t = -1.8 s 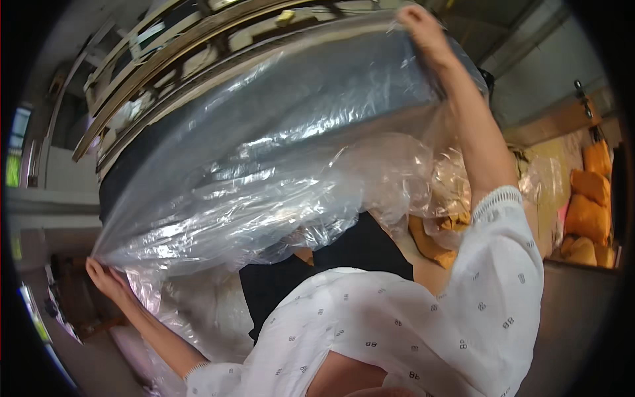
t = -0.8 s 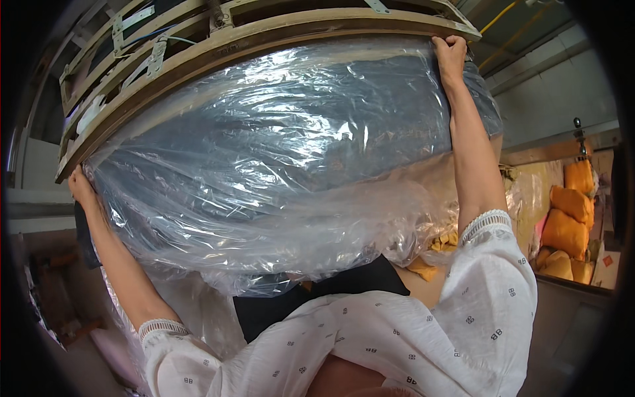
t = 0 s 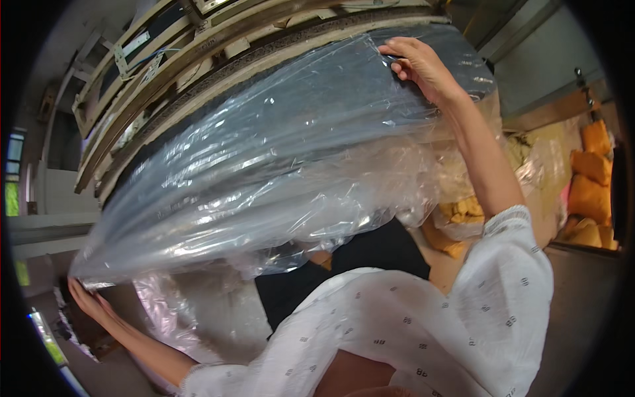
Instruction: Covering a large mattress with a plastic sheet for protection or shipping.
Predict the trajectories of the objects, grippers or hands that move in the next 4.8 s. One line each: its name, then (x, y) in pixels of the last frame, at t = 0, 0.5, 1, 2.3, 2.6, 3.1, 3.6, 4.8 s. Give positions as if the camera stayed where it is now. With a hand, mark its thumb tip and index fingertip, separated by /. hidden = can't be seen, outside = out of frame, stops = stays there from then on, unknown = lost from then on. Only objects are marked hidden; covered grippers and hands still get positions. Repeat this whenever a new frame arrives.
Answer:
large clear plastic sheet: (273, 169) (301, 191) (372, 187) (356, 158) (350, 151) (284, 180) (230, 210) (290, 218)
left hand: (71, 283)/(70, 276) (129, 337)/(122, 336) (384, 113)/(387, 95) (100, 253)/(102, 256) (104, 255)/(105, 258) (104, 221)/(106, 225) (106, 196)/(107, 195) (103, 192)/(102, 191)
right hand: (395, 38)/(389, 47) (375, 114)/(371, 104) (398, 140)/(392, 111) (524, 30)/(530, 24) (452, 40)/(460, 27) (463, 34)/(459, 32) (237, 92)/(231, 92) (580, 187)/(561, 150)

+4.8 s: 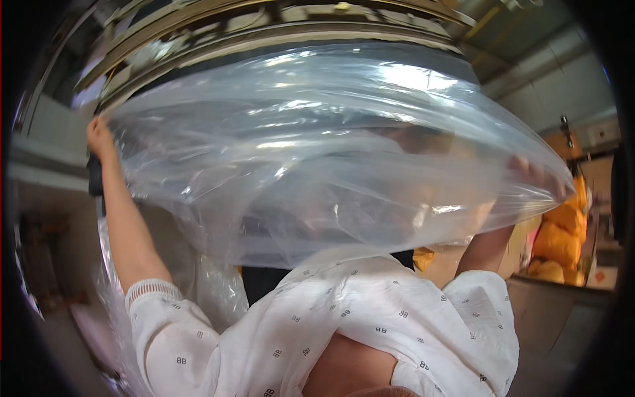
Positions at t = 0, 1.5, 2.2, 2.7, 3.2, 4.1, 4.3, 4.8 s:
large clear plastic sheet: (322, 154) (333, 146) (286, 177) (286, 177) (253, 146) (280, 124) (280, 126) (293, 114)
left hand: (98, 117)/(97, 117) (54, 233)/(54, 234) (46, 247)/(48, 246) (73, 307)/(71, 302) (74, 149)/(76, 148) (95, 110)/(97, 112) (85, 120)/(89, 119) (69, 145)/(69, 147)
right hand: (549, 165)/(533, 137) (454, 84)/(461, 72) (395, 109)/(388, 87) (386, 82)/(388, 77) (453, 36)/(455, 33) (448, 42)/(455, 46) (453, 38)/(453, 43) (450, 67)/(454, 68)

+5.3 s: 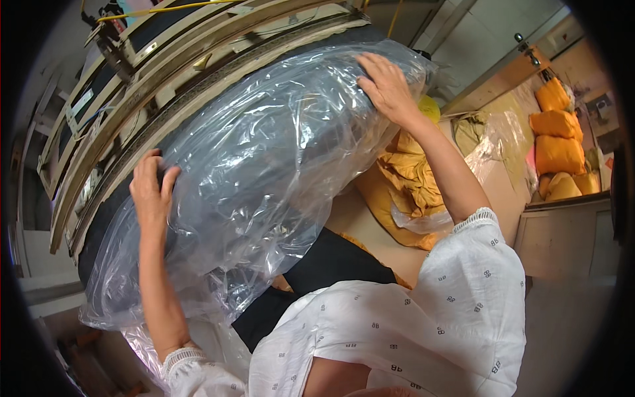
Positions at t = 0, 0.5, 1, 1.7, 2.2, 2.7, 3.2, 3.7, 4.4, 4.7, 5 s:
large clear plastic sheet: (263, 169) (238, 198) (244, 213) (206, 187) (210, 181) (213, 182) (218, 190) (201, 229) (180, 296) (218, 301) (168, 268)
left hand: (160, 167)/(154, 160) (99, 287)/(96, 285) (143, 340)/(138, 339) (85, 242)/(86, 241) (83, 213)/(83, 219) (83, 221)/(83, 224) (91, 274)/(85, 272) (283, 241)/(276, 231) (154, 336)/(105, 335) (187, 350)/(185, 327) unknown
right hand: (366, 80)/(370, 58) (322, 124)/(319, 92) (323, 79)/(323, 67) (302, 31)/(304, 30) (302, 27)/(313, 21) (310, 17)/(323, 22) (295, 75)/(304, 65) (300, 70)/(303, 72) (247, 266)/(233, 257) (286, 264)/(274, 257) (367, 193)/(359, 188)

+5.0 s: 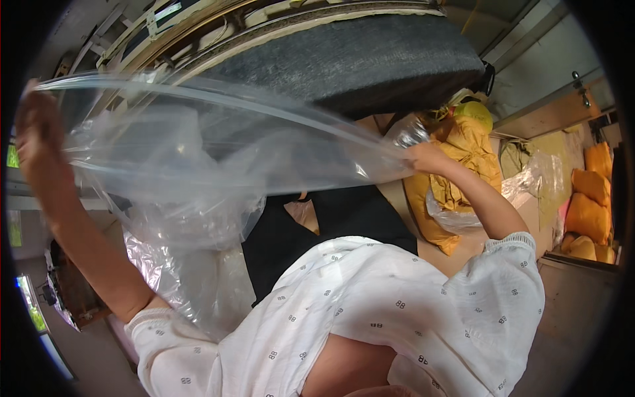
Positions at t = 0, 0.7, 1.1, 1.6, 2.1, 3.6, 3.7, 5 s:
large clear plastic sheet: (218, 144) (313, 110) (303, 110) (336, 92) (341, 93) (288, 111) (288, 111) (196, 182)
second clear plastic sheet: (451, 218) (451, 218) (451, 218) (451, 218) (458, 229) (436, 163) (430, 164) hidden
left hand: (35, 116)/(45, 99) (103, 194)/(101, 197) (91, 166)/(85, 161) (231, 61)/(231, 48) (228, 59)/(224, 50) (424, 103)/(421, 110) (412, 106)/(407, 108) (146, 222)/(157, 228)
right hand: (413, 161)/(407, 156) (440, 26)/(451, 20) (425, 21)/(434, 12) (461, 92)/(467, 97) (469, 221)/(473, 227) (454, 107)/(461, 95) (443, 111)/(447, 100) (385, 106)/(391, 109)

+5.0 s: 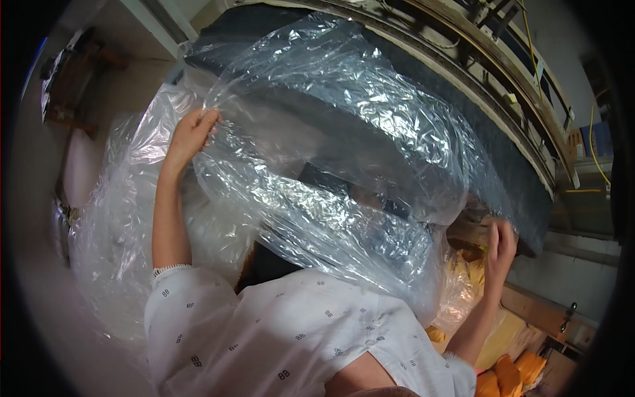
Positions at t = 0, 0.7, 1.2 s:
large clear plastic sheet: (332, 144) (313, 128) (310, 123)
left hand: (215, 110)/(217, 123) (283, 25)/(268, 18) (254, 25)/(251, 26)
right hand: (492, 232)/(492, 236) (339, 104)/(338, 70) (437, 120)/(450, 92)

